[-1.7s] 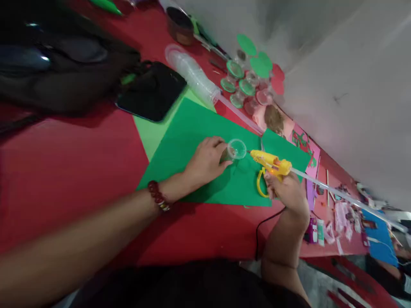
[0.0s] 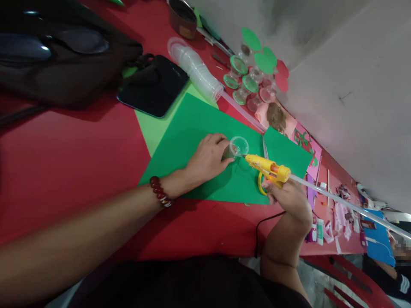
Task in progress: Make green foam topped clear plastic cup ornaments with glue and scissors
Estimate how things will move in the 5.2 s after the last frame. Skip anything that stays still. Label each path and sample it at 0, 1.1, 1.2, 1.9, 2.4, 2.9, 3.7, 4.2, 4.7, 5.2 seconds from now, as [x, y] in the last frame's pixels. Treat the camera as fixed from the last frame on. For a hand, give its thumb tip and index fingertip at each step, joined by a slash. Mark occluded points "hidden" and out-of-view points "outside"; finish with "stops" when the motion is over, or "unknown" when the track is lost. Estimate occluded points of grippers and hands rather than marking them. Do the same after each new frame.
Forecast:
yellow hot glue gun: [269, 169] [260, 160] [260, 160] [260, 161] [260, 162] [261, 163] [262, 167] [264, 168] [265, 169] [269, 169]
right hand: [258, 180]/[266, 195] [246, 167]/[255, 179] [247, 167]/[254, 180] [246, 169]/[252, 181] [245, 171]/[250, 181] [246, 173]/[251, 186] [248, 177]/[256, 193] [251, 177]/[256, 192] [252, 177]/[258, 192] [256, 178]/[265, 196]

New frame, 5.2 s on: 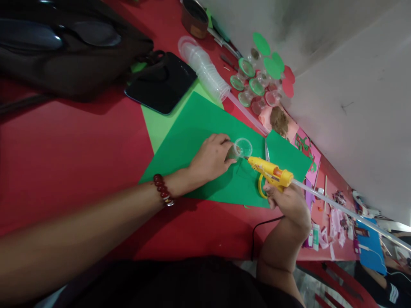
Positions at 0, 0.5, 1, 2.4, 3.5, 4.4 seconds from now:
yellow hot glue gun: [272, 173] [280, 165] [270, 166] [269, 167] [276, 167] [299, 176]
right hand: [260, 181]/[266, 200] [271, 176]/[265, 179] [263, 179]/[263, 188] [262, 178]/[266, 195] [265, 178]/[270, 193] [296, 183]/[282, 187]

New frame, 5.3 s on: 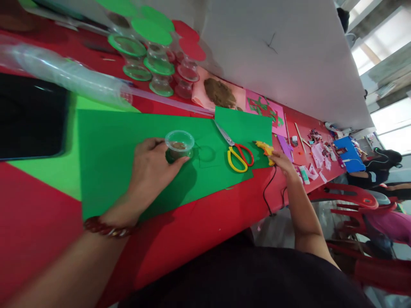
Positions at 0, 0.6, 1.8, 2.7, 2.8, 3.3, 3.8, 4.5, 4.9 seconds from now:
clear plastic cup hourglass with green foam disc: [178, 148] [179, 149] [166, 154] [166, 155] [166, 155] [166, 155] [169, 155] [171, 154] [178, 151]
small green foam square: hidden hidden [175, 144] [174, 146] [173, 147] [172, 146] [172, 145] [180, 144] [184, 138]
left hand: [185, 155]/[178, 148] [185, 161]/[180, 152] [155, 130]/[161, 132] [136, 115]/[160, 141] [135, 115]/[162, 141] [126, 113]/[157, 138] [119, 112]/[155, 137] [150, 155]/[158, 135] [189, 155]/[172, 141]
right hand: [268, 156]/[271, 153] [217, 151]/[203, 137] [197, 156]/[184, 157] [168, 165]/[166, 142] [167, 166]/[164, 142] [164, 170]/[162, 140] [159, 171]/[162, 135] [211, 149]/[208, 134] [217, 146]/[217, 139]

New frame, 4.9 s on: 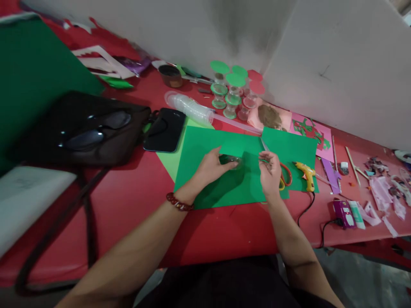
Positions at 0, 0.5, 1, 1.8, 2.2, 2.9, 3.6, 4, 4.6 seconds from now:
clear plastic cup hourglass with green foam disc: [231, 160] [236, 160] [245, 167] [243, 162] [243, 163] [241, 167] [237, 169] [237, 171] [235, 182]
small green foam square: [236, 151] [242, 150] [248, 153] [244, 153] [243, 155] [240, 158] [241, 159] [241, 161] [239, 170]
left hand: [238, 165]/[228, 151] [245, 168]/[241, 161] [240, 189]/[238, 141] [241, 181]/[241, 149] [240, 182]/[240, 152] [235, 157]/[233, 156] [235, 159]/[231, 158] [236, 162]/[231, 159] [240, 167]/[233, 166]
right hand: [260, 160]/[261, 155] [233, 183]/[253, 148] [234, 183]/[262, 144] [235, 178]/[259, 143] [239, 177]/[256, 143] [241, 179]/[251, 144] [251, 160]/[251, 163] [250, 163]/[255, 172] [244, 168]/[245, 173]

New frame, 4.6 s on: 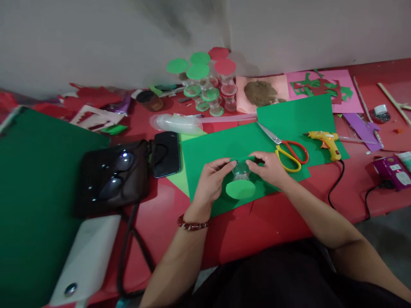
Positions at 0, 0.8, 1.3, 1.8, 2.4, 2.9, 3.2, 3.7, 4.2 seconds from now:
clear plastic cup hourglass with green foam disc: [241, 179] [241, 160] [240, 157] [236, 159] [237, 164] [236, 178] [239, 186] [241, 177] [240, 173]
small green foam square: [241, 166] [243, 168] [243, 168] [243, 171] [243, 176] [240, 166] [241, 171] [242, 164] [240, 161]
left hand: [239, 163]/[234, 163] [237, 164]/[229, 163] [237, 165]/[229, 163] [236, 169]/[228, 169] [236, 169]/[229, 167] [235, 166]/[231, 165] [239, 172]/[236, 170] [238, 163]/[236, 160] [236, 162]/[235, 158]
right hand: [245, 162]/[249, 167] [243, 157]/[254, 162] [240, 159]/[252, 162] [242, 159]/[251, 165] [242, 163]/[254, 167] [246, 165]/[257, 170] [247, 171]/[250, 174] [248, 162]/[255, 167] [248, 166]/[256, 167]

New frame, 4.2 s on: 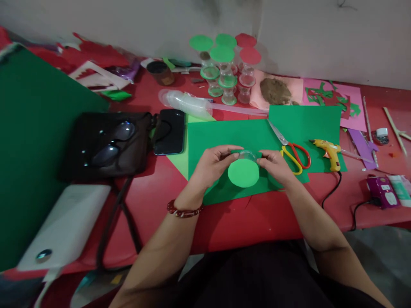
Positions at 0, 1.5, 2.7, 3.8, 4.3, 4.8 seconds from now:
clear plastic cup hourglass with green foam disc: [244, 167] [248, 160] [258, 155] [237, 142] [239, 144] [256, 150]
left hand: [242, 155]/[242, 151] [246, 153]/[237, 152] [242, 149]/[238, 147] [238, 149]/[234, 149] [238, 150]/[236, 148] [234, 137]/[236, 148]
right hand: [254, 161]/[260, 163] [257, 147]/[256, 154] [257, 149]/[259, 149] [257, 143]/[256, 154] [257, 142]/[256, 154] [255, 150]/[258, 157]

